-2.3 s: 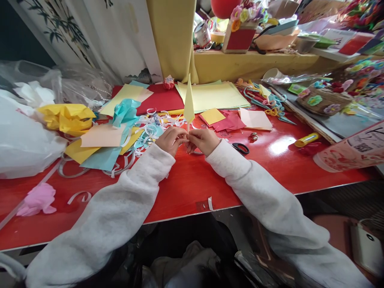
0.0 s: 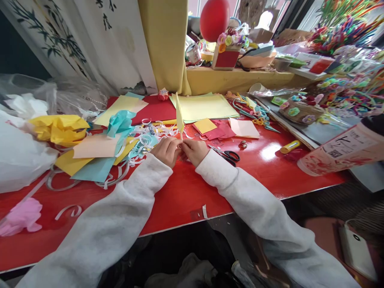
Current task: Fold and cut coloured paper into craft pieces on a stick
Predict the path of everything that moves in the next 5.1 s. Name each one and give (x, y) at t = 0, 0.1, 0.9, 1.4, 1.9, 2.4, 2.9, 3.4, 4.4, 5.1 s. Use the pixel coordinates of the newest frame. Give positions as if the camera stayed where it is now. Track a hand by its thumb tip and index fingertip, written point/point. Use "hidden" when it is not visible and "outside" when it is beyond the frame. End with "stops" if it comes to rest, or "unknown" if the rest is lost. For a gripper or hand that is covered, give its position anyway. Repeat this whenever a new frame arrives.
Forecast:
pale yellow folded paper piece with pink stem: (179, 118) (182, 115) (210, 104) (199, 102) (192, 112) (190, 105) (171, 128) (170, 135) (170, 134) (172, 132)
left hand: (181, 148)/(182, 142) (181, 148)/(181, 142) (188, 162)/(186, 156) (185, 155)/(182, 146) (187, 159)/(183, 154) (182, 150)/(180, 146) (179, 147)/(178, 145) (183, 148)/(178, 147) (176, 140)/(177, 139) (174, 137)/(172, 137)
right hand: (181, 144)/(179, 151) (180, 143)/(181, 150) (205, 129)/(206, 133) (199, 126)/(198, 133) (198, 133)/(192, 119) (184, 152)/(184, 134) (184, 149)/(183, 142) (182, 151)/(182, 145) (184, 145)/(179, 144) (191, 136)/(182, 134)

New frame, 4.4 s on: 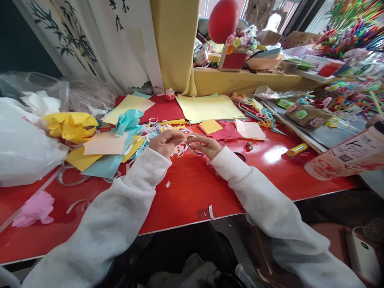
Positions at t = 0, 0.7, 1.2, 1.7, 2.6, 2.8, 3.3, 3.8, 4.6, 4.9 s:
pale yellow folded paper piece with pink stem: (179, 133) (180, 131) (199, 111) (208, 116) (204, 116) (207, 112) (198, 106) (176, 102) (192, 105) (183, 108)
left hand: (185, 139)/(185, 138) (182, 136)/(180, 136) (188, 136)/(187, 133) (189, 138)/(190, 128) (191, 139)/(191, 135) (193, 143)/(190, 141) (190, 142)/(185, 146) (189, 144)/(188, 146) (189, 141)/(186, 144) (186, 135)/(187, 139)
right hand: (192, 144)/(187, 143) (199, 135)/(190, 133) (202, 134)/(202, 121) (202, 133)/(204, 126) (200, 135)/(201, 128) (197, 136)/(200, 130) (192, 142)/(193, 137) (192, 145)/(192, 129) (192, 141)/(193, 128) (187, 147)/(185, 145)

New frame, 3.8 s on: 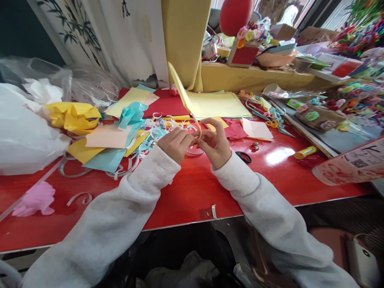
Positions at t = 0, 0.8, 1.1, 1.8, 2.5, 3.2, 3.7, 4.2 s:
pale yellow folded paper piece with pink stem: (184, 96) (201, 99) (191, 103) (183, 110) (187, 102) (190, 99) (202, 94) (184, 98)
left hand: (195, 141)/(193, 143) (195, 138)/(191, 141) (193, 131)/(193, 136) (193, 139)/(193, 135) (189, 135)/(191, 136) (175, 126)/(174, 126) (192, 138)/(193, 131) (198, 144)/(199, 137)
right hand: (198, 142)/(199, 125) (198, 138)/(200, 124) (193, 144)/(190, 142) (198, 139)/(192, 140) (197, 141)/(193, 140) (198, 140)/(194, 136) (201, 136)/(196, 125) (216, 128)/(193, 117)

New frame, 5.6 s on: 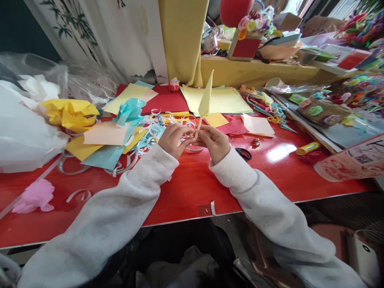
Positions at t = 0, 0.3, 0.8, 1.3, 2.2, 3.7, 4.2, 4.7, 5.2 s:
pale yellow folded paper piece with pink stem: (205, 101) (215, 103) (214, 106) (210, 100) (204, 103) (189, 110) (197, 112) (196, 110) (194, 111)
left hand: (195, 141)/(193, 132) (191, 139)/(191, 131) (191, 138)/(186, 126) (192, 138)/(188, 131) (191, 141)/(192, 138) (198, 145)/(186, 135) (193, 143)/(193, 137) stops
right hand: (199, 131)/(196, 128) (196, 134)/(195, 129) (196, 134)/(193, 130) (197, 132)/(193, 125) (197, 134)/(189, 129) (193, 141)/(189, 144) (190, 140)/(191, 144) (192, 139)/(192, 147) (193, 140)/(193, 143)

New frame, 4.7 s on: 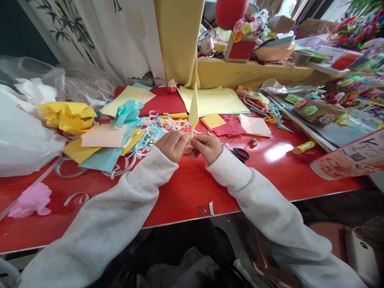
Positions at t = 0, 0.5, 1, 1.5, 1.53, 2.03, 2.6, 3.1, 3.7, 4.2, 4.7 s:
pale yellow folded paper piece with pink stem: (193, 112) (191, 112) (193, 113) (195, 114) (194, 114) (194, 113) (167, 111) (184, 123) (214, 96) (211, 91) (214, 89)
left hand: (191, 146)/(193, 138) (194, 146)/(192, 139) (191, 145)/(191, 137) (191, 147)/(193, 139) (191, 147)/(192, 139) (194, 141)/(195, 138) (187, 126)/(190, 135) (184, 124)/(190, 137) (156, 117)/(164, 130) (164, 119)/(169, 134) (165, 120)/(172, 136)
right hand: (190, 140)/(189, 148) (191, 141)/(191, 144) (187, 141)/(186, 141) (190, 142)/(191, 152) (190, 142)/(191, 152) (188, 143)/(190, 150) (187, 140)/(190, 140) (187, 151)/(179, 140) (236, 90)/(231, 67) (240, 86)/(235, 60) (228, 95)/(213, 78)

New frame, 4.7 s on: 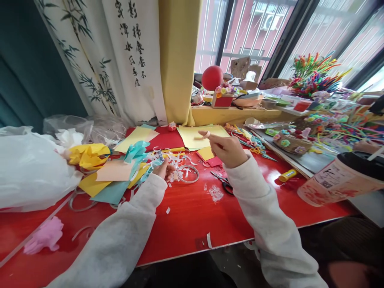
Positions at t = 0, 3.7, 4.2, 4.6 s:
pale yellow folded paper piece with pink stem: (203, 138) (249, 136) stops
left hand: (168, 156)/(173, 169) (182, 171)/(182, 172) (215, 252)/(219, 240) (203, 234)/(204, 239)
right hand: (212, 143)/(201, 132) (238, 157)/(244, 148) (238, 157)/(239, 153) (238, 157)/(238, 155)

